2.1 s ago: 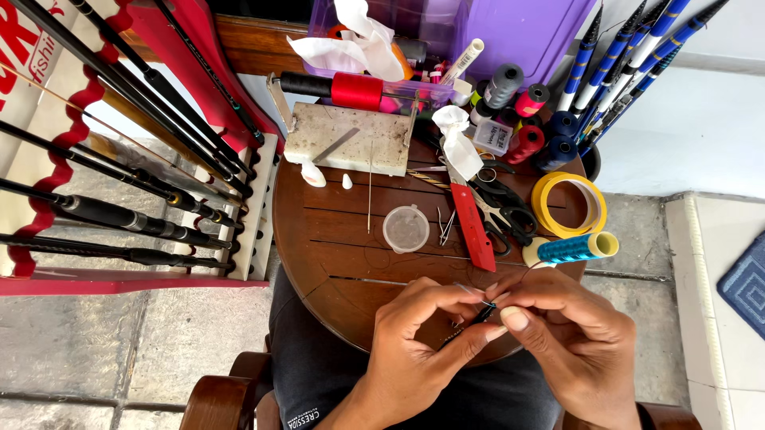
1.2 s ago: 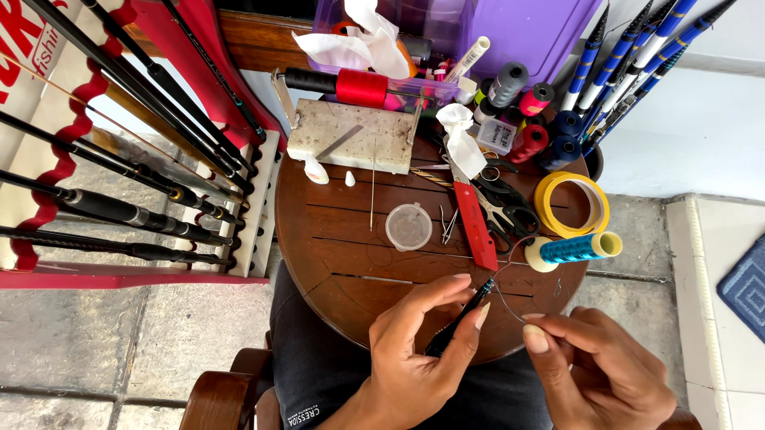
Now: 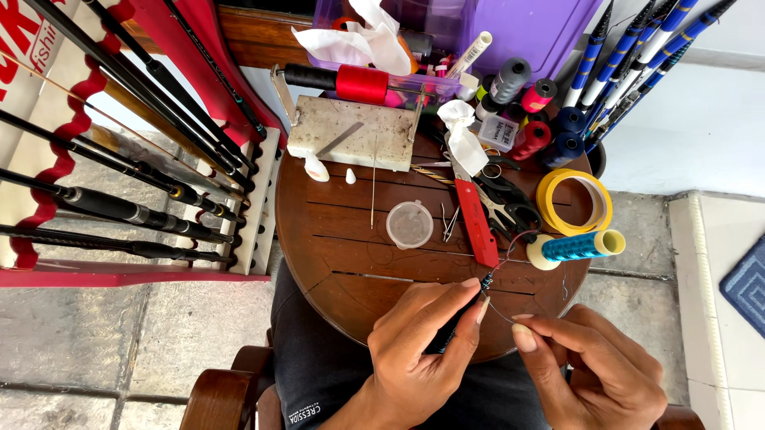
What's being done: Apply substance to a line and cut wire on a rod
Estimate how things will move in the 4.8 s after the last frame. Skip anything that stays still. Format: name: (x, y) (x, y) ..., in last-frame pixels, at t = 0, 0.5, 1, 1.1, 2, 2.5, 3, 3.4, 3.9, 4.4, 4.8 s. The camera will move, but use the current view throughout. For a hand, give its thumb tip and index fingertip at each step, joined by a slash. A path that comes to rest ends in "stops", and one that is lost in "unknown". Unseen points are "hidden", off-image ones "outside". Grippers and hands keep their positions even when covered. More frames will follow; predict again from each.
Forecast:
black fishing rod tip section: (475, 299) (476, 297) (477, 295) (479, 295) (484, 303) (482, 305) (473, 300) (434, 285) (455, 284) (489, 337) (487, 331)
thin metal applicator needle: (373, 191) (373, 191) (373, 191) (373, 191) (373, 191) (373, 191) (373, 191) (373, 191) (373, 191) (367, 200) (407, 176)
left hand: (481, 304)/(472, 284) (480, 304)/(474, 281) (480, 304)/(475, 281) (481, 307)/(477, 280) (484, 321)/(487, 291) (479, 324)/(484, 296) (481, 321)/(477, 292) (447, 307)/(437, 274) (466, 297)/(459, 268) (511, 330)/(510, 306) (508, 320)/(506, 296)
right hand: (515, 326)/(523, 320) (518, 324)/(526, 318) (520, 324)/(531, 315) (521, 321)/(533, 313) (521, 301)/(529, 296) (515, 305)/(525, 298) (479, 326)/(482, 318) (471, 315)/(466, 295) (391, 200)/(382, 185) (357, 201)/(362, 189) (399, 205)/(400, 200)

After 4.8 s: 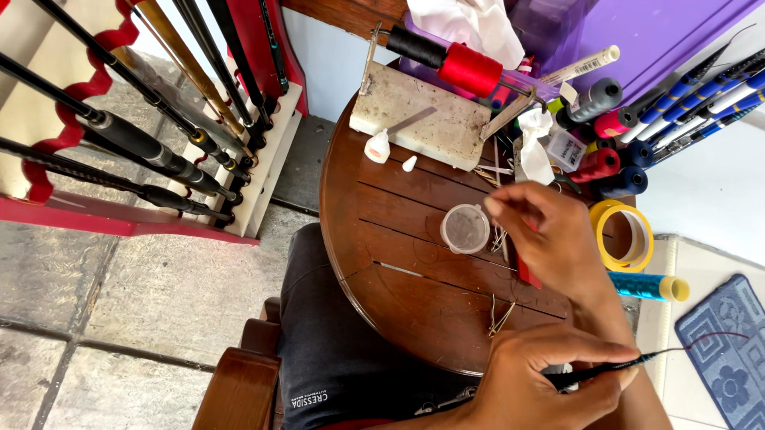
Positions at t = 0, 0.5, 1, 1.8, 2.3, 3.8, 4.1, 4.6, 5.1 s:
black fishing rod tip section: (598, 371) (591, 350) (594, 347) (545, 302) (550, 307) (575, 353) (582, 364) (567, 342) (562, 338)
thin metal applicator needle: (497, 179) (509, 256) (499, 255) (581, 296) (606, 343) (560, 210) (451, 192) (433, 187) (432, 187)
left hand: (622, 364)/(635, 342) (620, 346)/(625, 323) (618, 345)/(623, 322) (570, 305)/(570, 282) (566, 311)/(567, 287) (602, 352)/(602, 324) (610, 363)/(612, 340) (588, 347)/(592, 322) (585, 343)/(583, 317)
right hand: (486, 209)/(484, 204) (516, 267)/(518, 264) (506, 260)/(512, 259) (587, 305)/(589, 297) (623, 355)/(635, 347) (556, 215)/(554, 223) (453, 177)/(455, 192) (436, 169)/(440, 186) (485, 166)/(494, 198)

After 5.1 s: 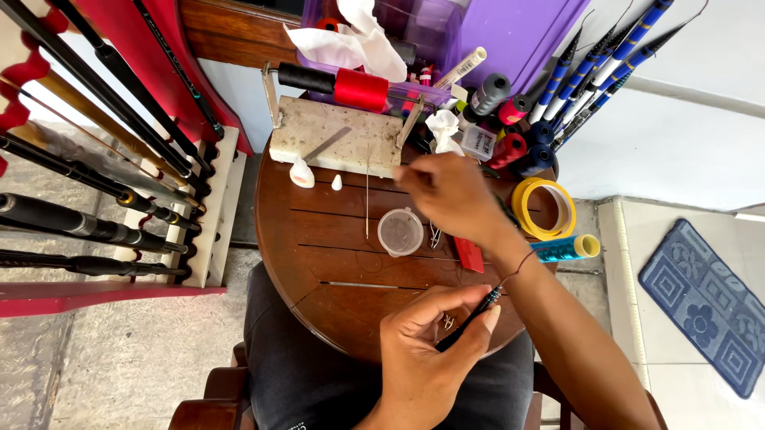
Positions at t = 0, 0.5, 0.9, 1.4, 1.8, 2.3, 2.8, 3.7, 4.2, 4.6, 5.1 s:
black fishing rod tip section: (476, 313) (473, 287) (501, 292) (504, 298) (495, 307) (478, 316) (473, 321) (476, 319) (479, 313) (464, 302) (468, 301)
gold nail clipper: (448, 321) (496, 330) (536, 336) (589, 346) (596, 320) (495, 302) (541, 296) (491, 305) (548, 277) (542, 345) (516, 332)
left hand: (495, 313)/(488, 289) (489, 293)/(478, 265) (518, 298)/(501, 270) (523, 299)/(514, 274) (515, 307)/(509, 280) (500, 311)/(494, 286) (496, 311)/(491, 287) (499, 313)/(495, 286) (500, 310)/(487, 279) (479, 297)/(469, 289) (480, 294)/(476, 283)
right hand: (394, 173)/(412, 199) (539, 303)/(532, 303) (460, 323)/(467, 323) (574, 365)/(566, 354) (627, 348)/(630, 274) (539, 328)/(504, 269) (504, 269)/(478, 243) (537, 329)/(512, 287) (589, 309)/(564, 255) (555, 333)/(554, 324) (473, 333)/(481, 336)

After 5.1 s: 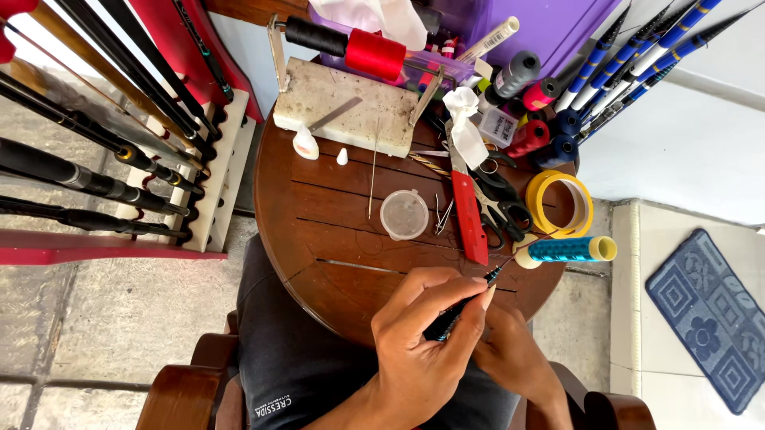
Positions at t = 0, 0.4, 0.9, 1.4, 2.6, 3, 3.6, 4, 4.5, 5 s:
black fishing rod tip section: (470, 299) (471, 295) (514, 294) (511, 289) (508, 300) (497, 292) (508, 293) (509, 293) (510, 294) (501, 299)
gold nail clipper: (520, 338) (499, 326) (475, 311) hidden hidden hidden hidden hidden hidden hidden
left hand: (485, 293)/(481, 281) (487, 293)/(470, 255) (522, 311)/(502, 263) (520, 311)/(504, 266) (519, 322)/(503, 299) (501, 312)/(496, 293) (504, 310)/(508, 295) (502, 309)/(511, 299) (504, 311)/(514, 300) (513, 322)/(505, 299)
right hand: (471, 328)/(479, 332) (466, 326)/(471, 327) (579, 313)/(571, 324) (545, 309)/(540, 300) (547, 316)/(550, 314) (561, 312)/(565, 304) (564, 311)/(567, 312) (554, 313)/(557, 312) stops

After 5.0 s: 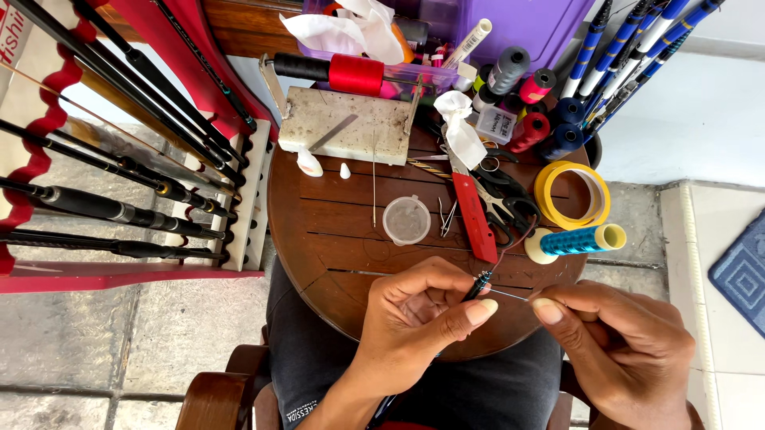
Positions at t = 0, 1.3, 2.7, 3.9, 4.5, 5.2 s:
black fishing rod tip section: (475, 290) (484, 293) (482, 306) (503, 303) (490, 304) (497, 300)
blue thread strand: (510, 295) (515, 299) (513, 304) (521, 307) hidden hidden
left hand: (487, 312)/(480, 290) (477, 309)/(488, 297) (501, 328)/(484, 297) (497, 318)/(511, 314) (521, 315)/(517, 303) (526, 307)/(509, 315)
right hand: (538, 307)/(542, 299) (543, 309)/(548, 306) (540, 317)/(539, 301) (542, 318)/(543, 293) (542, 314)/(538, 294) (512, 192)/(485, 161)

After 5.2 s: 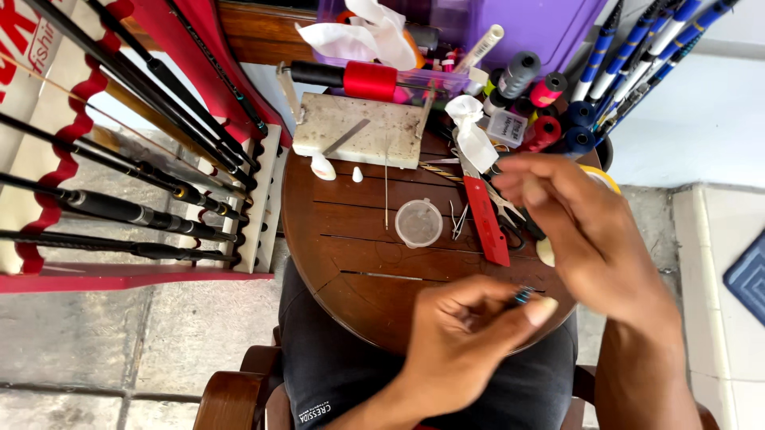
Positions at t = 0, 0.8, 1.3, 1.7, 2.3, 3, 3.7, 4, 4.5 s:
black fishing rod tip section: (514, 301) (513, 323) (524, 310) (540, 311) (533, 307) (459, 281) (458, 291) stops
thin metal applicator needle: (386, 191) (375, 201) (437, 219) (451, 242) (449, 245) (563, 264) (546, 318) stops
left hand: (544, 308)/(526, 316) (545, 319)/(533, 332) (551, 306)/(549, 315) (565, 312)/(564, 305) (561, 307)/(560, 302) (488, 279)/(476, 295) (487, 282)/(482, 283) (489, 281)/(482, 284) (484, 278)/(478, 280)
right hand: (528, 194)/(501, 164) (366, 197)/(380, 200) (433, 223)/(431, 214) (450, 244)/(453, 241) (444, 248)/(448, 243) (560, 272)/(570, 262) (548, 326)/(564, 313) (546, 329)/(566, 313) (544, 328)/(558, 312)

